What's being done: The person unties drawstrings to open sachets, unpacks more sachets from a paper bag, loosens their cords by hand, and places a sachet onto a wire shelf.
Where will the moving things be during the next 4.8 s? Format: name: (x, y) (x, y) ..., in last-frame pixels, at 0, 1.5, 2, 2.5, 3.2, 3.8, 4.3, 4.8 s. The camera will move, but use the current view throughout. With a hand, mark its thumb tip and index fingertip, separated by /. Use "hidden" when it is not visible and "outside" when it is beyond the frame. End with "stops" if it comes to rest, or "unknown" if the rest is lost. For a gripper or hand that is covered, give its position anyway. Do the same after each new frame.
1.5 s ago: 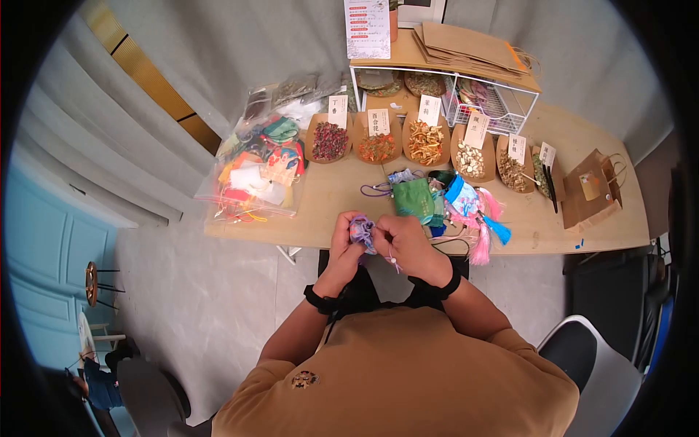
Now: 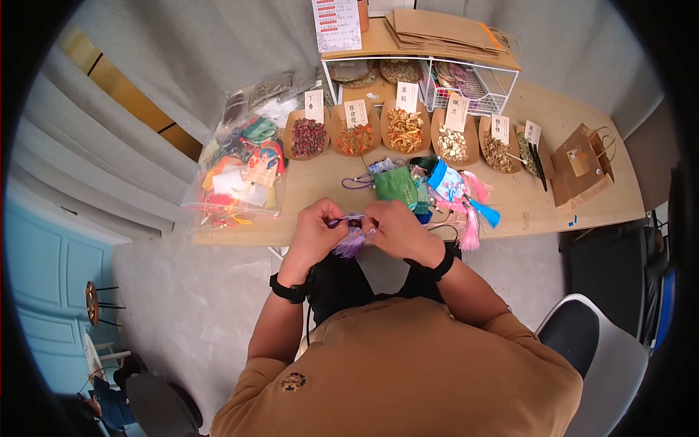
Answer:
purple patterned drawstring sachet: (352, 232) (347, 226) (351, 218) (347, 223) (342, 219) (350, 218) (333, 163) (322, 125)
left hand: (345, 222)/(340, 221) (334, 219)/(329, 213) (346, 224)/(340, 215) (338, 220)/(334, 215) (327, 209)/(327, 202) (335, 228)/(334, 221) (322, 181)/(323, 174) (297, 139)/(301, 137)
right hand: (368, 226)/(373, 226) (359, 245)/(370, 243) (351, 224)/(363, 231) (361, 227)/(369, 227) (358, 219)/(365, 219) (359, 196)/(369, 204) (362, 151)/(350, 151) (327, 119)/(329, 122)

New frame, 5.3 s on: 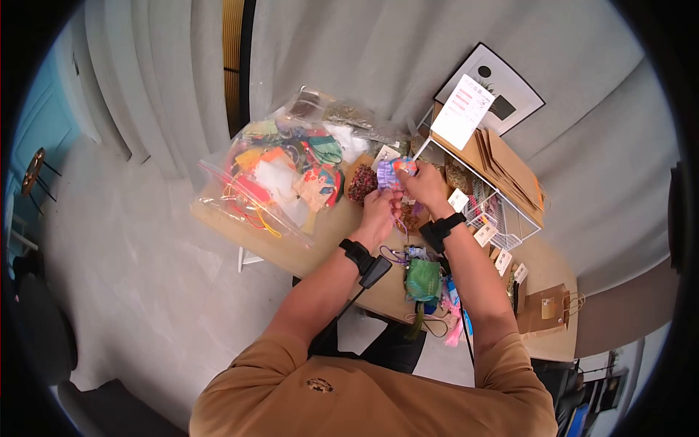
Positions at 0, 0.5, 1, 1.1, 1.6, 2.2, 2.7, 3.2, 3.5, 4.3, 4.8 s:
purple patterned drawstring sachet: (395, 172) (386, 170) (381, 171) (379, 171) (375, 170) (383, 169) (379, 170) (378, 176) (379, 174) (386, 165) (377, 166)
left hand: (390, 187)/(396, 190) (387, 186)/(391, 187) (386, 183)/(392, 185) (384, 182)/(391, 185) (376, 179)/(386, 185) (377, 177)/(388, 184) (371, 172)/(389, 184) (371, 170)/(388, 187) (376, 171)/(387, 184) (380, 173)/(382, 176) (376, 170)/(385, 173)
right hand: (400, 172)/(408, 173) (391, 166)/(405, 170) (387, 161)/(403, 166) (387, 157)/(401, 165) (389, 154)/(398, 162) (398, 153)/(397, 153) (390, 150)/(393, 160) (382, 164)/(387, 171) (383, 161)/(390, 170) (398, 143)/(409, 165) (389, 151)/(390, 162)

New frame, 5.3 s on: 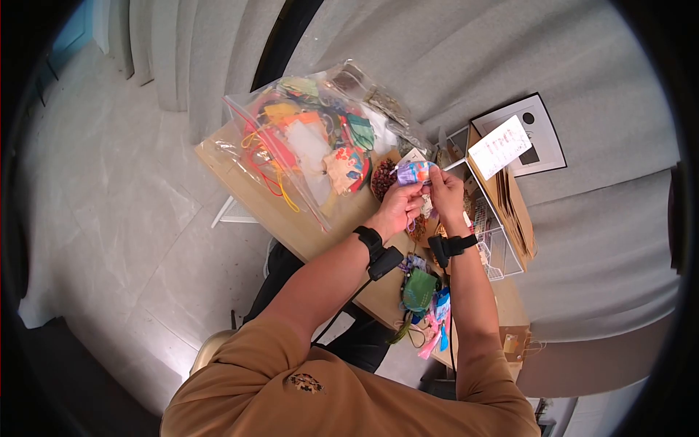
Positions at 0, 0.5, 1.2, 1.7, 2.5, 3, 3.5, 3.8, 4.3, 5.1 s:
purple patterned drawstring sachet: (413, 173) (411, 175) (416, 170) (413, 173) (411, 174) (416, 179) (427, 182) (445, 181) (431, 176) (438, 178)
left hand: (418, 179)/(423, 183) (424, 183)/(427, 192) (404, 166)/(417, 175) (403, 166)/(417, 180) (399, 165)/(413, 189) (400, 166)/(421, 188) (409, 166)/(411, 200) (436, 161)/(431, 195) (425, 165)/(426, 192) (420, 172)/(413, 175)
right hand: (434, 167)/(426, 177) (431, 166)/(424, 181) (436, 168)/(432, 175) (430, 181)/(431, 175) (429, 178)/(429, 176) (431, 185)/(431, 181) (444, 191)/(445, 181) (456, 190)/(449, 191) (442, 180)/(437, 181) (459, 183)/(452, 185)

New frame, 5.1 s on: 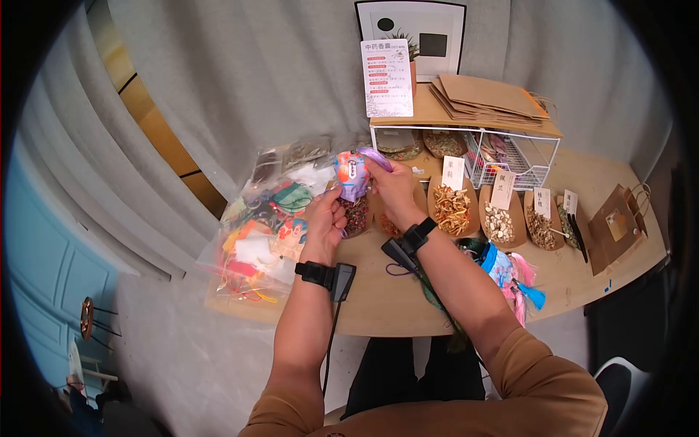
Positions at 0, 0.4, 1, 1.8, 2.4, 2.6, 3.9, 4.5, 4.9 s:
purple patterned drawstring sachet: (351, 175) (351, 173) (338, 178) (341, 190) (344, 189) (342, 182) stops
left hand: (336, 186)/(333, 195) (333, 183)/(332, 192) (314, 176)/(320, 170) (334, 183)/(335, 180) (335, 182)/(336, 185) (327, 182)/(328, 184) (330, 181)/(330, 181) (329, 181)/(331, 183) (324, 180)/(323, 179)
right hand: (368, 158)/(366, 167) (368, 156)/(365, 163) (358, 166)/(356, 166) (352, 182)/(345, 172) (358, 177)/(353, 166) (362, 170)/(359, 161) (361, 171)/(356, 162) (358, 174)/(354, 165) (363, 169)/(359, 163)

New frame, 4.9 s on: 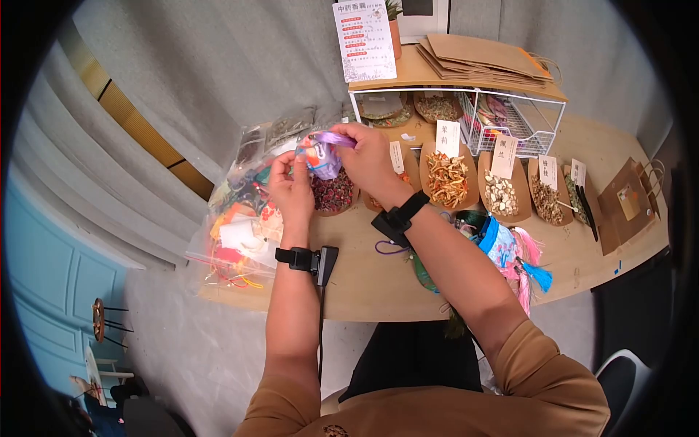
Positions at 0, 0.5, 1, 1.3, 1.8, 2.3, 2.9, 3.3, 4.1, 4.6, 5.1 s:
purple patterned drawstring sachet: (319, 156) (320, 160) (315, 160) (322, 140) (331, 140) (328, 155) (327, 141) (335, 129) (331, 116) (334, 125) (330, 133)
left hand: (299, 155)/(299, 154) (310, 157)/(308, 157) (300, 157)/(298, 155) (288, 157)/(287, 149) (312, 161)/(303, 156) (334, 164)/(332, 152) (335, 162)/(336, 155) (319, 173)/(312, 169) (311, 199)/(308, 203) (326, 206)/(321, 205) (326, 205)/(317, 196)
right hand: (338, 140)/(334, 133) (334, 148)/(328, 137) (337, 142)/(333, 135) (342, 131)/(339, 133) (349, 137)/(346, 139) (339, 132)/(337, 138) (339, 120)/(336, 116) (351, 114)/(348, 120) (354, 99)/(347, 106) (351, 110)/(347, 112) (345, 119)/(341, 121)

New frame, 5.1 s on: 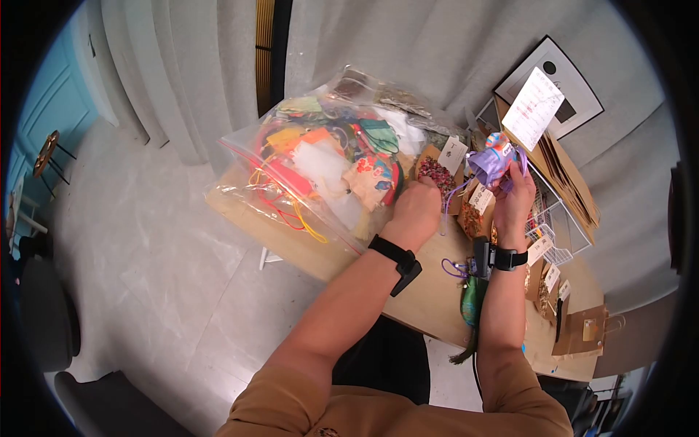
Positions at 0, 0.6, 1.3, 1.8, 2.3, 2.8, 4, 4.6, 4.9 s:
purple patterned drawstring sachet: (493, 157) (530, 167) (602, 364) (496, 329) (461, 315) (449, 316) (477, 316) stops
blue sachet with blue tassel: (521, 308) (521, 308) (521, 308) (518, 311) (519, 310) (549, 311) (555, 315) (504, 293) (507, 291)
pink sachet with pink tassel: (517, 330) (517, 330) (517, 330) (514, 328) (516, 325) (531, 318) (551, 321) (508, 296) (476, 238)
left hand: (427, 200)/(421, 187) (447, 184)/(435, 161) (502, 288)/(501, 274) (462, 290)/(447, 289) (436, 276)/(424, 256) (416, 276)/(420, 272) (428, 266)/(442, 244) (491, 306)/(512, 295) (471, 230)/(474, 231)
right hand: (515, 161)/(508, 158) (517, 160)/(513, 160) (577, 286)/(575, 275) (513, 326)/(522, 319) (513, 324)/(519, 321) (549, 325)/(546, 322) (560, 333)/(556, 331) (523, 294)/(516, 294) (524, 299)/(517, 300)

